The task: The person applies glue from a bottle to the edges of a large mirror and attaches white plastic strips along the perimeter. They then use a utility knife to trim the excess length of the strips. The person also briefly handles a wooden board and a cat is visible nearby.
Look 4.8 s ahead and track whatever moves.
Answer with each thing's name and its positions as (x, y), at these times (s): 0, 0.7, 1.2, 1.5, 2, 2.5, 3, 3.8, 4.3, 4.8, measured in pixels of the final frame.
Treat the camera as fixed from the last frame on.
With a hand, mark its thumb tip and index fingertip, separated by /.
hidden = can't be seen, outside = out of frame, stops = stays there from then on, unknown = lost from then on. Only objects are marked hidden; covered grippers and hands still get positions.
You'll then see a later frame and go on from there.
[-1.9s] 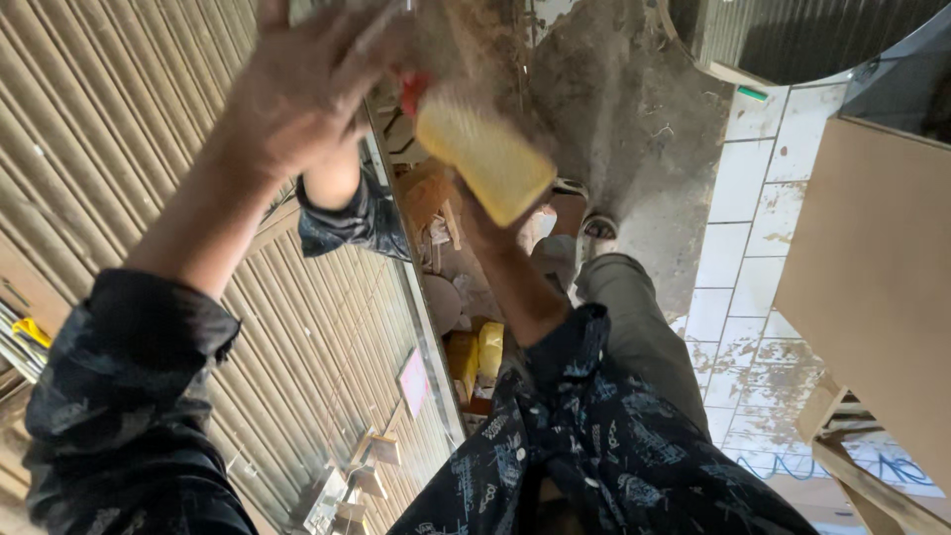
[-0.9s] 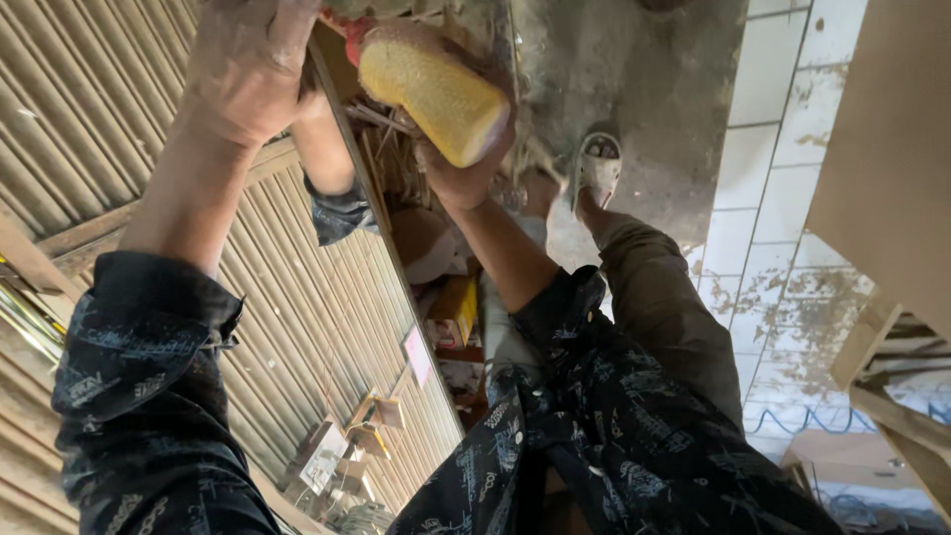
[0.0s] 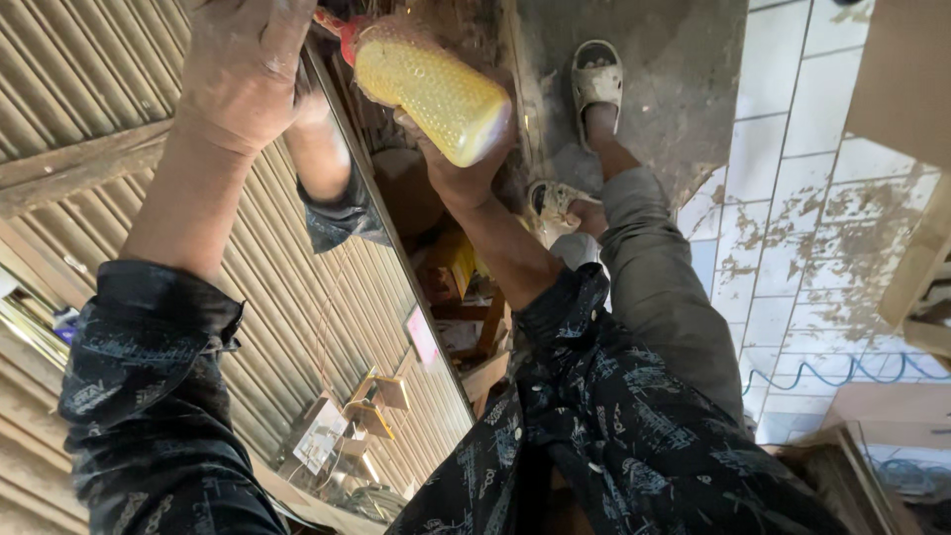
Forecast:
yellow glue bottle with red nozzle: (426, 92) (461, 217) (472, 277) (482, 309) (498, 362) (520, 400) (538, 428) (558, 442) (564, 445) (554, 451)
left hand: (315, 54)/outside (368, 178)/(385, 150) (403, 243)/(418, 237) (417, 278)/(429, 268) (430, 330)/(454, 326) (461, 391)/(489, 390) (481, 421)/(511, 422) (481, 429)/(526, 433) (485, 450)/(528, 457) (473, 463)/(518, 478)
right hand: (405, 120)/(458, 73) (437, 237)/(490, 204) (451, 294)/(497, 266) (462, 325)/(502, 298) (500, 379)/(516, 336) (507, 406)/(534, 390) (525, 437)/(552, 422) (545, 450)/(567, 430) (558, 456)/(568, 436) (554, 463)/(563, 441)

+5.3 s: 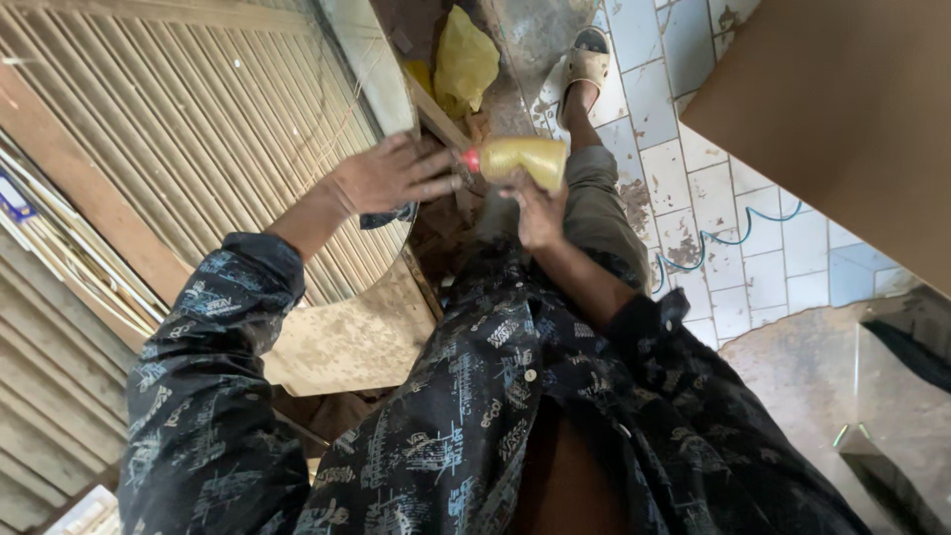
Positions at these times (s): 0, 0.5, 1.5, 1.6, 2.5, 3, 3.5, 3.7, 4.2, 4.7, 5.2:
yellow glue bottle with red nozzle: (519, 160) (506, 89) (508, 142) (509, 137) (590, 117) (581, 117) (580, 70) (525, 48) (460, 71) (477, 38) (432, 93)
left hand: (403, 184)/(469, 182) (394, 117)/(461, 82) (389, 159)/(438, 138) (383, 128)/(432, 81) (371, 130)/(407, 98) (364, 203)/(422, 216) (291, 202)/(247, 164) (288, 266)/(223, 289) (330, 234)/(281, 277) (384, 154)/(348, 189) (460, 152)/(334, 149)
right hand: (521, 170)/(527, 155) (510, 99)/(522, 86) (520, 143)/(510, 135) (523, 135)/(510, 127) (614, 117)/(584, 107) (606, 117)/(576, 103) (596, 73)/(552, 64) (533, 43)/(486, 60) (413, 64)/(406, 120) (438, 24)/(418, 76) (389, 84)/(377, 123)

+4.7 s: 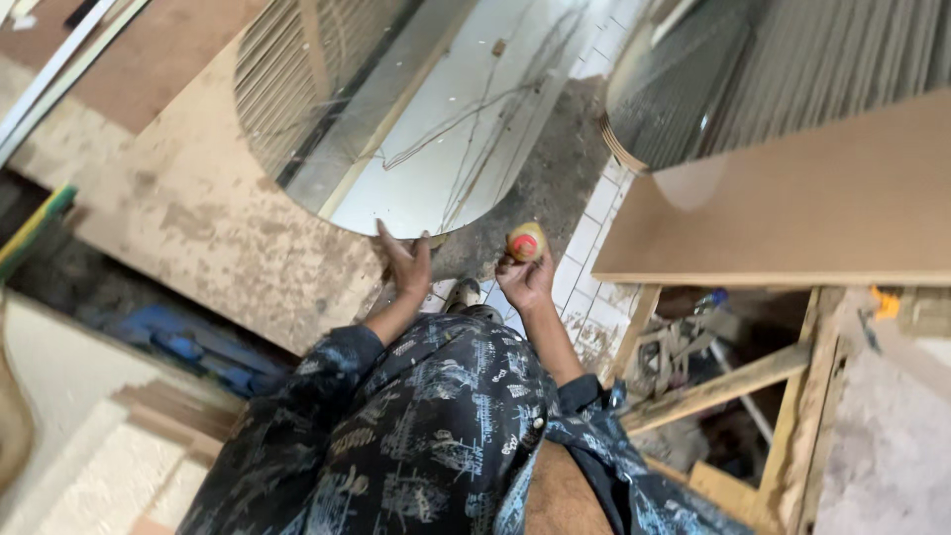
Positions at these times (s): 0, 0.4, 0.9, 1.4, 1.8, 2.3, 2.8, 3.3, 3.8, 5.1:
yellow glue bottle with red nozzle: (525, 244) (491, 236) (301, 220) (181, 218) (176, 231) (191, 226) (179, 230) stops
left hand: (431, 224)/(370, 207) (502, 270)/(469, 197) (352, 216)/(278, 185) (240, 211)/(155, 195) (204, 201)/(109, 208) (221, 203)/(120, 230) (246, 295)/(171, 304) (177, 269)/(123, 273) (144, 273)/(100, 278) (114, 271)/(69, 274)
right hand: (546, 224)/(512, 225) (513, 213)/(477, 214) (466, 241)/(430, 248) (517, 307)/(531, 315) (514, 346)/(526, 373) (536, 251)/(548, 261) (448, 171)/(455, 173) (256, 110)/(242, 110) outside outside

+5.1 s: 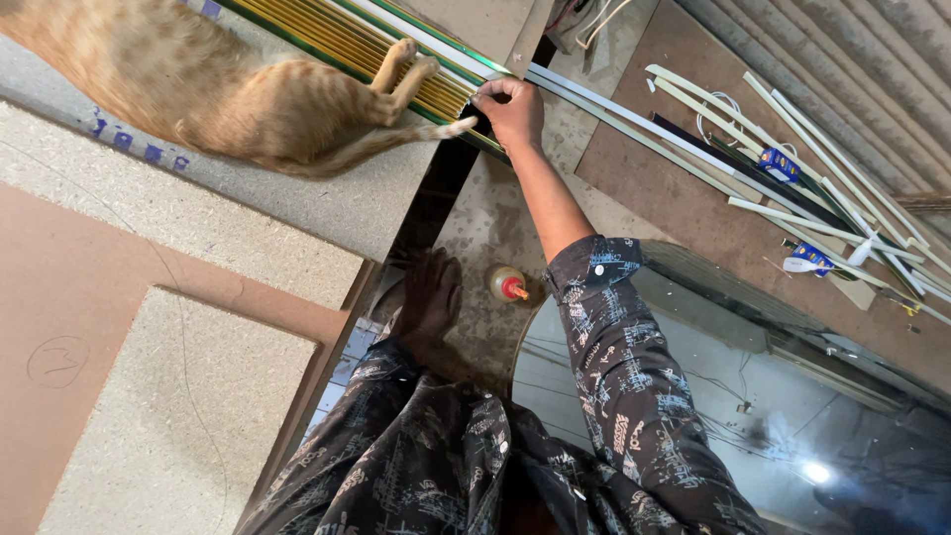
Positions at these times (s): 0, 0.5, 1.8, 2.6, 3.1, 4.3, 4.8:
long white and gold plastic strip: hidden hidden hidden hidden hidden (490, 145) (522, 166)
long white and green plastic strip: hidden hidden hidden hidden hidden (491, 142) (518, 158)
left hand: (472, 276)/(465, 241) (472, 275)/(463, 238) (474, 288)/(467, 255) (469, 282)/(462, 246) (474, 280)/(467, 243) (471, 296)/(464, 262) (484, 345)/(471, 315)
right hand: (466, 87)/(471, 83) (463, 88)/(469, 81) (457, 91)/(451, 93) (445, 106)/(447, 104) (442, 102)/(440, 93) (740, 298)/(757, 291) (630, 245)/(653, 233)

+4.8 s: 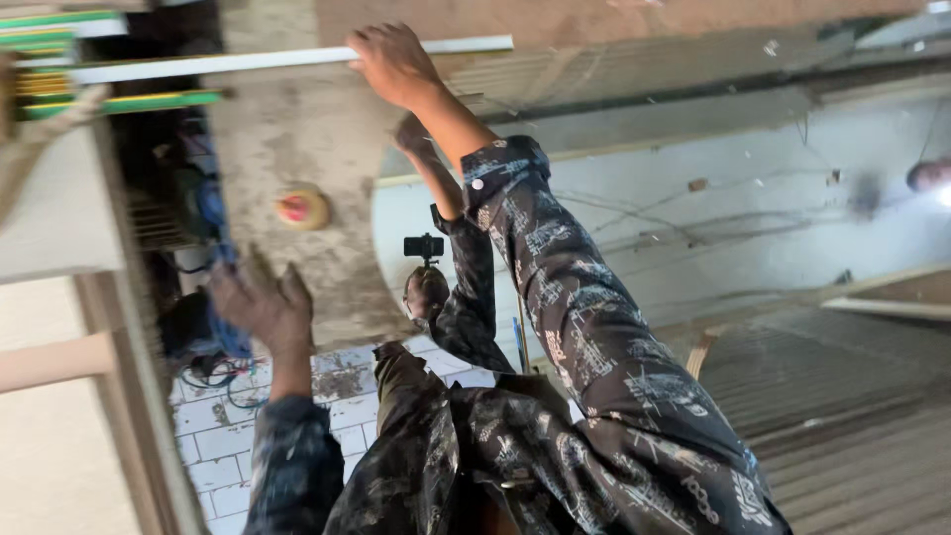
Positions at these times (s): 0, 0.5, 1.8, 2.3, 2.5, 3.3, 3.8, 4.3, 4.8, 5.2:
long white and gold plastic strip: (193, 65) hidden (708, 79) (710, 99) (676, 171) (649, 194) (670, 184) stops
long white and green plastic strip: (193, 62) hidden (707, 81) (710, 102) (676, 175) (643, 199) (630, 219) (669, 235) (723, 228) (725, 235)
left hand: (288, 261)/(239, 240) (458, 303)/(426, 286) (712, 43)/(724, 54) (711, 95)/(708, 109) (665, 174)/(667, 187) (572, 226)/(566, 215) (577, 210)/(574, 185) (499, 256)/(492, 261) (449, 294)/(456, 301) unknown

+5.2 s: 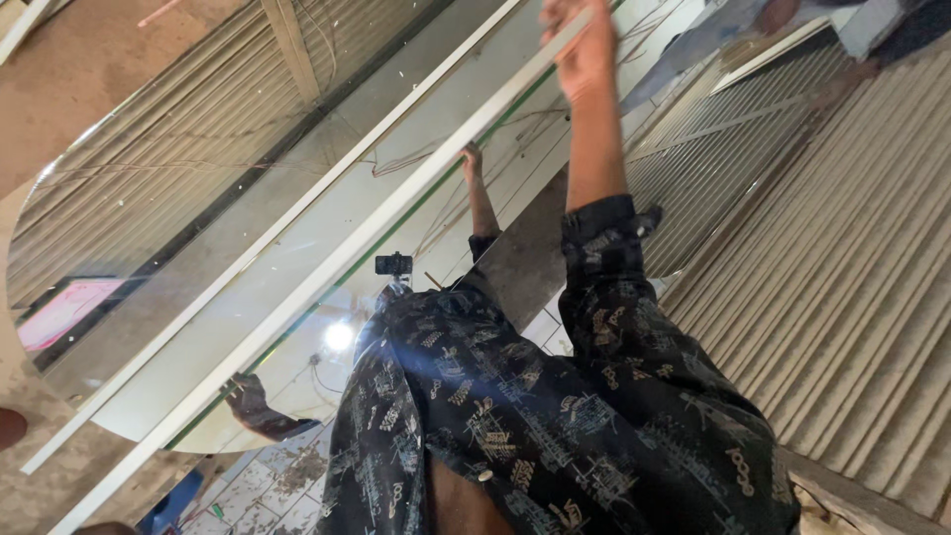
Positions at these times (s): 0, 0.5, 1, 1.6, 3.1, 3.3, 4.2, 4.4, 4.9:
yellow glue bottle with red nozzle: hidden hidden hidden outside (54, 453) outside (7, 527) (47, 486) (187, 351)
long white and green plastic strip: (423, 175) (406, 206) (243, 355) outside stops
right hand: outside (435, 154)/(439, 167) (422, 138)/(438, 155) (360, 242)/(362, 234) (71, 480)/(2, 432) outside outside (61, 508)/(19, 493) (195, 376)/(171, 356)

